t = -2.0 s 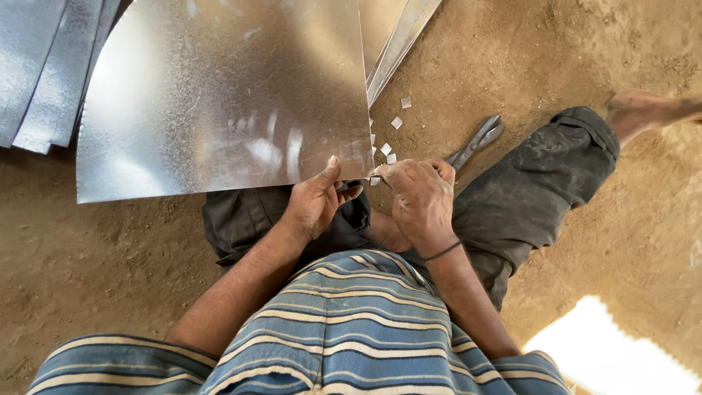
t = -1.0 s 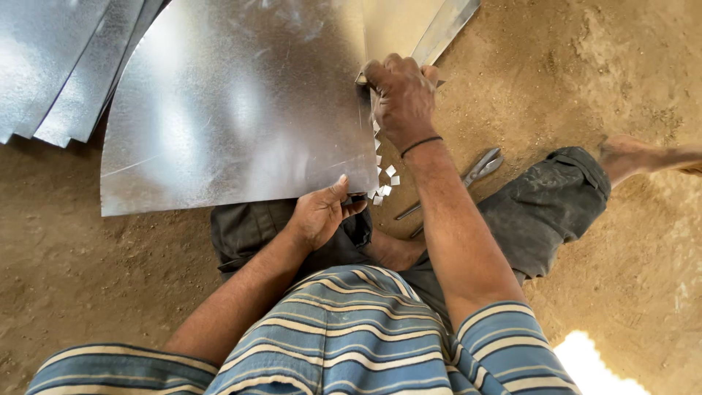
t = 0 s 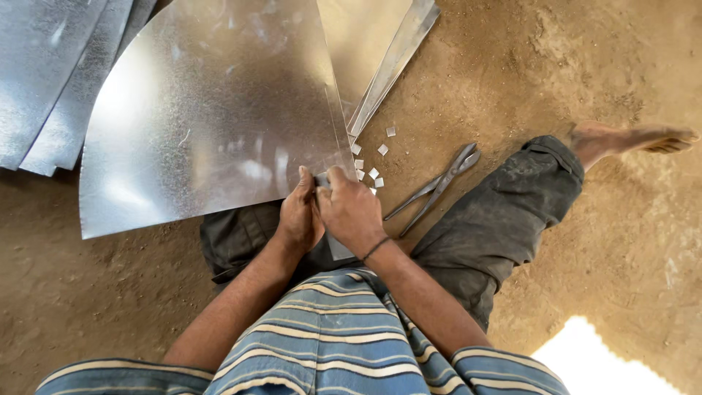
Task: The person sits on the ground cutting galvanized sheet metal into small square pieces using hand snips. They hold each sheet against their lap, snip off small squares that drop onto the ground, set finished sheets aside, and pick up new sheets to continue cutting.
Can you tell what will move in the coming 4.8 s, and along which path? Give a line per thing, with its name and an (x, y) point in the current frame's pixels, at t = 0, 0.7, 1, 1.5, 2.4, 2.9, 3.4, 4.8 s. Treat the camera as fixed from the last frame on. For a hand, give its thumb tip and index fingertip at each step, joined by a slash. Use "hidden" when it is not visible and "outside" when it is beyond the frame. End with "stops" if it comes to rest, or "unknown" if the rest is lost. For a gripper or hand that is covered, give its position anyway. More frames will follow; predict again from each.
quarter-circle galvanized metal sheet: (219, 104) (222, 111) (231, 113) (327, 35) (322, 88) (316, 98) (321, 110) (387, 91)
long-handled steel hand snips: (442, 183) (442, 183) (442, 183) (448, 186) (399, 168) (400, 163) (399, 172) (388, 190)
small notched metal template strip: (337, 236) (372, 216) (409, 191) (406, 179) stops
left hand: (301, 170)/(334, 178) (308, 172)/(332, 172) (328, 188)/(336, 182) (375, 111)/(377, 114) (387, 134)/(387, 137) (390, 134)/(391, 137) (391, 135)/(393, 139) (374, 95)/(371, 101)
right hand: (324, 192)/(335, 187) (367, 182)/(377, 180) (417, 162)/(425, 164) (436, 180)/(441, 183) (379, 233)/(393, 204) (377, 227)/(395, 201) (371, 230)/(374, 231) (385, 262)/(387, 233)

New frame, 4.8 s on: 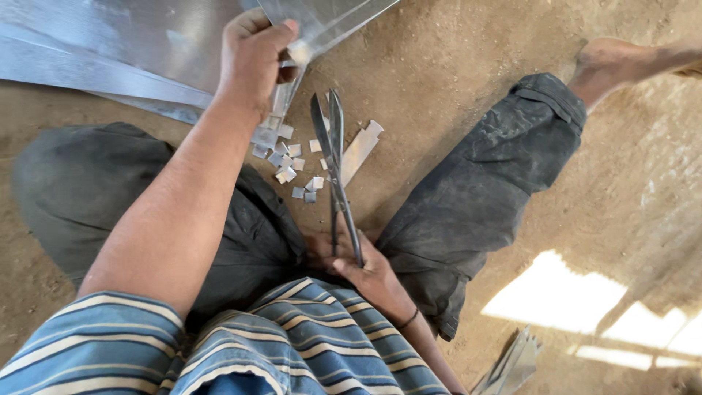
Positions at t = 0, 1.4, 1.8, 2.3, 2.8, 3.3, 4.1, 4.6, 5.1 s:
quarter-circle galvanized metal sheet: (313, 16) (287, 34) (297, 37) (307, 23) (315, 31) outside outside outside (86, 104)
long-handled steel hand snips: (335, 170) (301, 104) (301, 100) (303, 98) (308, 97) (311, 88) (430, 144) stops
small notched metal template strip: (359, 153) (359, 153) (359, 153) (359, 153) (359, 153) (359, 153) (359, 153) (382, 182) (374, 174)
left hand: (293, 27)/(291, 37) (266, 33)/(270, 44) (266, 33)/(276, 51) (269, 34)/(276, 51) (277, 44)/(282, 61) (280, 45)/(287, 59) outside outside outside
right hand: (337, 264)/(339, 221) (311, 167)/(315, 163) (305, 165)/(314, 180) (316, 174)/(316, 160) (317, 163)/(312, 159) (326, 172)/(327, 166) (376, 158)/(396, 152) (386, 173)/(409, 170) (390, 140)/(391, 129)

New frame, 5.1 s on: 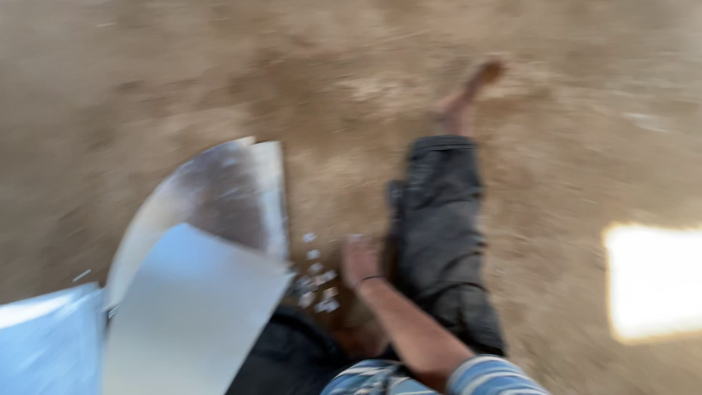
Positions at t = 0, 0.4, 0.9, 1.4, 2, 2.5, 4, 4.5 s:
quarter-circle galvanized metal sheet: (192, 313) (190, 286) (179, 258) (160, 374) (163, 330) (168, 334) (176, 323) (187, 328)
small notched metal template strip: (351, 263) (355, 265) (346, 268) (306, 331) (298, 330) (276, 360) (282, 341) (280, 342)
left hand: (94, 336)/(10, 353) (128, 391)/(141, 393) (140, 284)/(142, 287) outside (261, 365)/(273, 353) (271, 362)/(282, 351) (257, 366)/(271, 356) outside/(243, 386)
right hand: (343, 238)/(346, 233) (347, 270)/(357, 235) (333, 263)/(335, 240) (289, 327)/(284, 324) (300, 332)/(295, 326) (283, 358)/(267, 358) (274, 337)/(276, 324) (267, 356)/(263, 348)

